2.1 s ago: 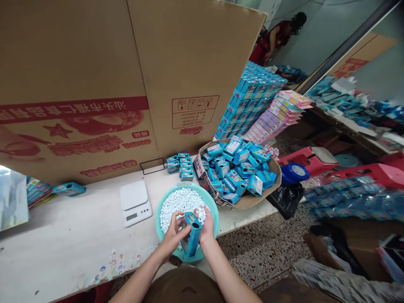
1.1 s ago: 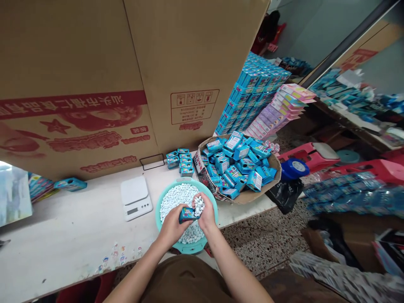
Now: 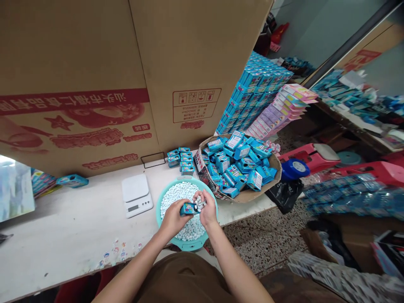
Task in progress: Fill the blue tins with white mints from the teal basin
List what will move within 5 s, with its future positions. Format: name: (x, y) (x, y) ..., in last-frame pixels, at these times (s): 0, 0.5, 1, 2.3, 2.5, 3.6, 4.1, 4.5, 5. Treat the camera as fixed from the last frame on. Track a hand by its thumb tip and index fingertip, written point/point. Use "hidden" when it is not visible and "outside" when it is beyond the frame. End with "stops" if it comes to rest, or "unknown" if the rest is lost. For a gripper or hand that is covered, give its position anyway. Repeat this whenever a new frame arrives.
blue mint tin: (189, 209) (189, 211) (190, 208) (181, 213) (171, 218) (163, 219) (172, 216) (181, 218) (184, 219)
handful of white mints: hidden hidden hidden hidden hidden (191, 197) (195, 206) (203, 204) (199, 208)
left hand: (192, 217)/(191, 203) (193, 215)/(192, 203) (195, 216)/(191, 204) (185, 217)/(180, 209) (175, 220)/(169, 214) (168, 221)/(161, 216) (177, 219)/(171, 212) (182, 222)/(180, 212) (186, 224)/(185, 212)
right hand: (204, 190)/(203, 201) (205, 188)/(199, 196) (208, 187)/(202, 196) (208, 192)/(200, 195) (198, 188)/(194, 191) (188, 195)/(187, 194) (194, 195)/(192, 201) (204, 191)/(204, 196) (204, 192)/(202, 200)

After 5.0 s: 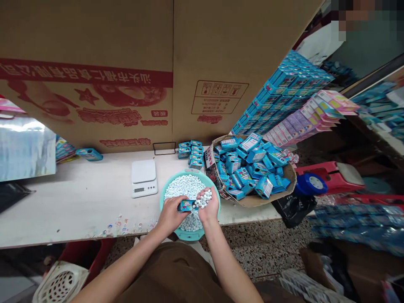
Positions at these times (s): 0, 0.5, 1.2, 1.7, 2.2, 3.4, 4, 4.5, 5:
blue mint tin: (187, 206) (186, 205) (193, 202) (192, 201) (194, 202) (195, 205) (187, 196) (176, 157) (181, 152)
left hand: (189, 212)/(189, 200) (189, 211)/(189, 199) (196, 209)/(194, 199) (197, 207)/(194, 198) (198, 207)/(195, 197) (200, 207)/(196, 198) (192, 199)/(188, 191) (179, 158)/(178, 152) (186, 152)/(180, 146)
right hand: (212, 185)/(208, 192) (209, 184)/(205, 190) (214, 182)/(210, 190) (216, 183)/(208, 192) (220, 183)/(207, 193) (221, 189)/(207, 185) (222, 195)/(212, 196) (213, 200)/(206, 204) (211, 199)/(205, 202)

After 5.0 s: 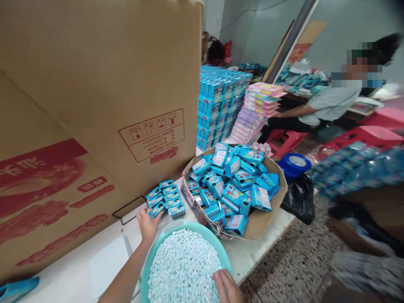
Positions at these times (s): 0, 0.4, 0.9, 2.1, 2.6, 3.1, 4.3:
blue mint tin: hidden hidden (223, 209) outside outside outside outside
handful of white mints: hidden hidden hidden hidden hidden (201, 299) (210, 288)
left hand: (160, 211)/(149, 208) (219, 206)/(220, 200) (218, 214)/(225, 202) outside outside outside outside
right hand: (217, 276)/(212, 283) (210, 264)/(208, 264) (210, 270)/(206, 265) (189, 290)/(193, 288) (185, 281)/(185, 288) (191, 272)/(194, 284) (204, 263)/(203, 270)

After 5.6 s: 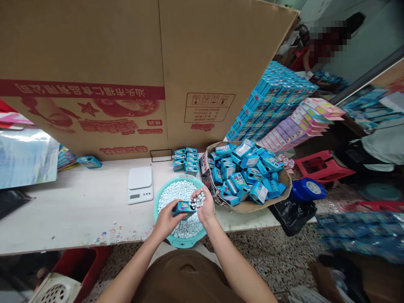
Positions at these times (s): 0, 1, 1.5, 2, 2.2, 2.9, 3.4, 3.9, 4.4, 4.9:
blue mint tin: (186, 208) (187, 209) (186, 208) (188, 208) (187, 208) (189, 209) (186, 211) (186, 212) (166, 214) (168, 209)
left hand: (187, 215)/(184, 202) (188, 214)/(184, 201) (187, 214)/(185, 201) (189, 213)/(185, 200) (188, 214)/(187, 201) (190, 215)/(188, 202) (186, 216)/(186, 205) (185, 216)/(183, 206) (168, 218)/(162, 212) (170, 213)/(164, 207)
right hand: (203, 186)/(199, 195) (198, 190)/(195, 195) (200, 188)/(195, 199) (206, 187)/(191, 194) (208, 188)/(193, 196) (209, 192)/(195, 193) (188, 203)/(185, 199) (188, 207)/(186, 199) (192, 193)/(192, 191) (185, 196)/(185, 198)

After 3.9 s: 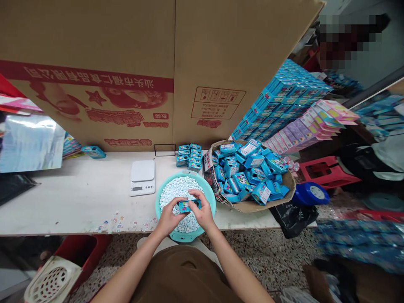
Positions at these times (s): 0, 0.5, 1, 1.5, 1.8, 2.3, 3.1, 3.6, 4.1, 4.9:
blue mint tin: (189, 206) (169, 207) (170, 203) (177, 197) (183, 200) (188, 201) (187, 200) (188, 197) (189, 201) (190, 205)
handful of white mints: hidden hidden hidden (197, 195) (205, 190) (204, 193) (204, 193) (212, 191) (214, 197) (206, 197)
left hand: (188, 210)/(186, 200) (170, 211)/(165, 204) (172, 206)/(166, 200) (177, 201)/(173, 194) (182, 204)/(180, 196) (187, 206)/(186, 197) (189, 205)/(187, 196) (190, 204)/(185, 196) (190, 206)/(187, 199) (190, 210)/(190, 200)
right hand: (191, 201)/(190, 194) (195, 189)/(194, 186) (187, 191)/(186, 193) (198, 184)/(197, 188) (208, 180)/(207, 184) (212, 180)/(207, 188) (212, 180)/(206, 189) (216, 180)/(215, 188) (218, 186)/(218, 193) (215, 185)/(207, 194)

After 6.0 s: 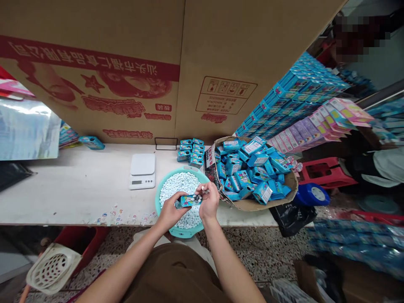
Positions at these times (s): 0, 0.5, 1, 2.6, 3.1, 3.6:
blue mint tin: (190, 201) (186, 200) (184, 202) (184, 149) (195, 147) (195, 147)
handful of white mints: (203, 194) (210, 189) hidden hidden hidden hidden
left hand: (190, 207)/(188, 196) (189, 205)/(185, 198) (188, 202)/(185, 194) (184, 151)/(179, 145) (242, 131)/(235, 135) (241, 139)/(231, 135)
right hand: (210, 183)/(206, 192) (221, 182)/(215, 189) (215, 193)/(206, 195) (202, 190)/(197, 193) unknown

